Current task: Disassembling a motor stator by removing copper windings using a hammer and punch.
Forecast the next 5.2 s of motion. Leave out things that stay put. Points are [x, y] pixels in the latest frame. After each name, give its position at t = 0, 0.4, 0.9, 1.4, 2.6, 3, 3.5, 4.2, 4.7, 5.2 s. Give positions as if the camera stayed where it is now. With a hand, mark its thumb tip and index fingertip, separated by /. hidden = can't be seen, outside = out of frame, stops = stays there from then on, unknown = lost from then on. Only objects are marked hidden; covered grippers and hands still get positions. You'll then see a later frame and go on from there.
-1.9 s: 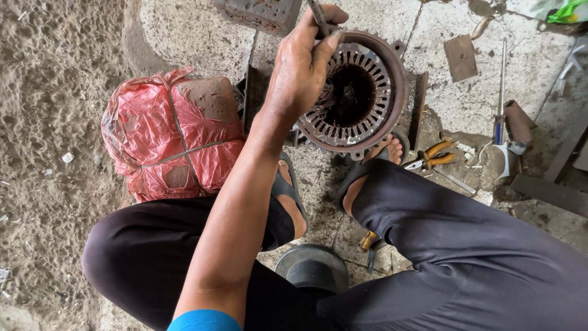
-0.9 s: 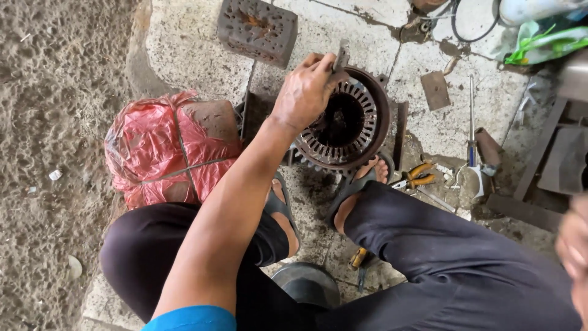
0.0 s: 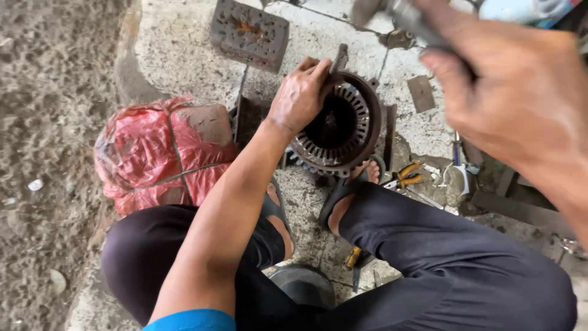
steel hammer: [395, 13] [557, 23] [424, 11] hidden [523, 39] [489, 51] [367, 24] [538, 33] [420, 32] [516, 46]
long steel punch: [336, 66] [336, 66] [335, 65] [325, 53] [301, 50] [318, 70] [323, 66] [325, 76] [330, 71] [317, 74]
left hand: [335, 78]/[327, 68] [327, 76]/[327, 66] [334, 78]/[329, 64] [333, 66]/[329, 62] [317, 65]/[313, 64] [326, 79]/[316, 67] [327, 78]/[323, 71] [328, 80]/[327, 73] [333, 87]/[327, 75] [329, 103]/[311, 59]
right hand: [445, 42]/outside [494, 65]/[473, 50] [464, 55]/outside [570, 143]/[563, 129] [519, 82]/[533, 17] [488, 94]/[499, 35] [397, 47]/[387, 20] [463, 63]/[466, 12] [445, 85]/[444, 15] [518, 85]/[511, 46]

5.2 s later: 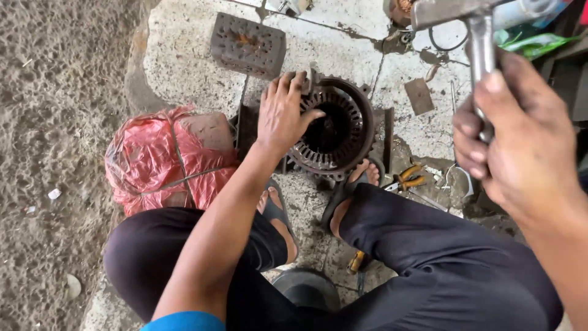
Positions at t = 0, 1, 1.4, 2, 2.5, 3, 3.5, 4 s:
steel hammer: [480, 41] [512, 56] [507, 62] [352, 68] [290, 52] [300, 58] [396, 13] [491, 69]
long steel punch: [309, 83] [315, 88] [309, 92] [312, 84] [309, 90] [310, 91] [352, 56] [287, 138]
left hand: [323, 110]/[302, 69] [324, 90]/[312, 73] [319, 86]/[311, 80] [319, 98]/[308, 77] [312, 113]/[301, 78] [311, 111]/[303, 83] [310, 116]/[304, 81] [308, 125]/[307, 117]
right hand: [484, 78]/[477, 42] [509, 104]/[493, 73] [501, 101]/[491, 71] [381, 85]/[373, 81] [314, 83]/[307, 69] [319, 78]/[319, 71] [359, 29]/[356, 12] [440, 136]/[430, 109]

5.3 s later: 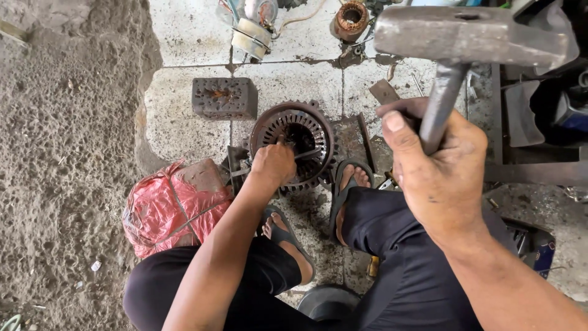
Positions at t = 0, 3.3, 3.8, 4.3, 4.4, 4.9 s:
long steel punch: [280, 161] hidden hidden hidden [396, 110] [391, 114]
left hand: [284, 157]/[279, 160] [270, 160]/[258, 160] [267, 161]/[256, 162] [272, 160]/[259, 162] [273, 164]/[258, 162] [264, 155]/[258, 161]

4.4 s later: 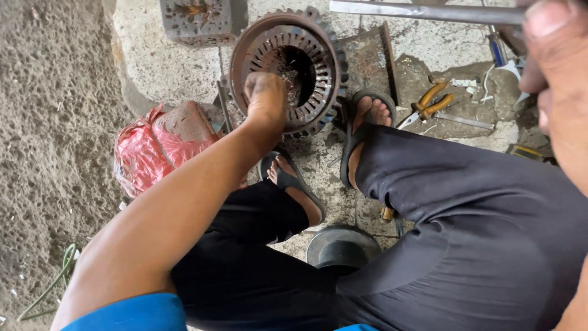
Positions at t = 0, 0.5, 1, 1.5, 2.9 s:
steel hammer: hidden hidden hidden [568, 10] [456, 4]
long steel punch: [441, 13] [431, 22] [423, 32] [414, 33] [348, 33]
left hand: [276, 104]/[254, 107] [263, 95]/[256, 104] [286, 118]/[258, 107] [280, 101]/[260, 105] [246, 75]/[255, 59]
right hand: [562, 11]/[529, 69] [548, 24]/[519, 14] [512, 33]/[500, 17] [497, 28]/[496, 10] [407, 15]/[412, 7]

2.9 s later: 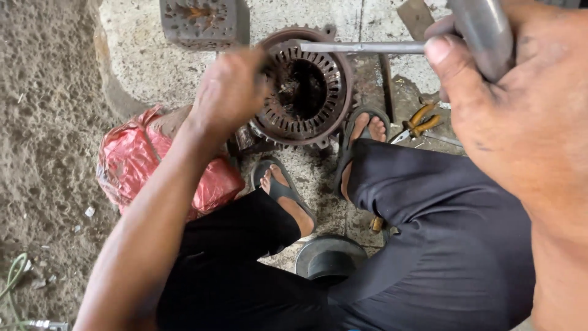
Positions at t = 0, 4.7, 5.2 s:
left hand: [250, 78]/[260, 64] [252, 44]/[253, 8] [247, 56]/outside

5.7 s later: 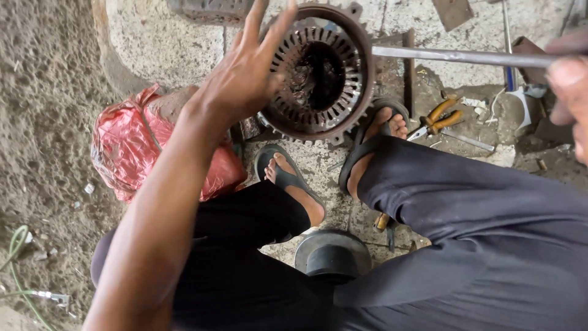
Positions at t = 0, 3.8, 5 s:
long steel punch: hidden [251, 17] [278, 37]
left hand: [275, 77]/[293, 10] [273, 17]/[277, 14] [292, 36]/[292, 36]

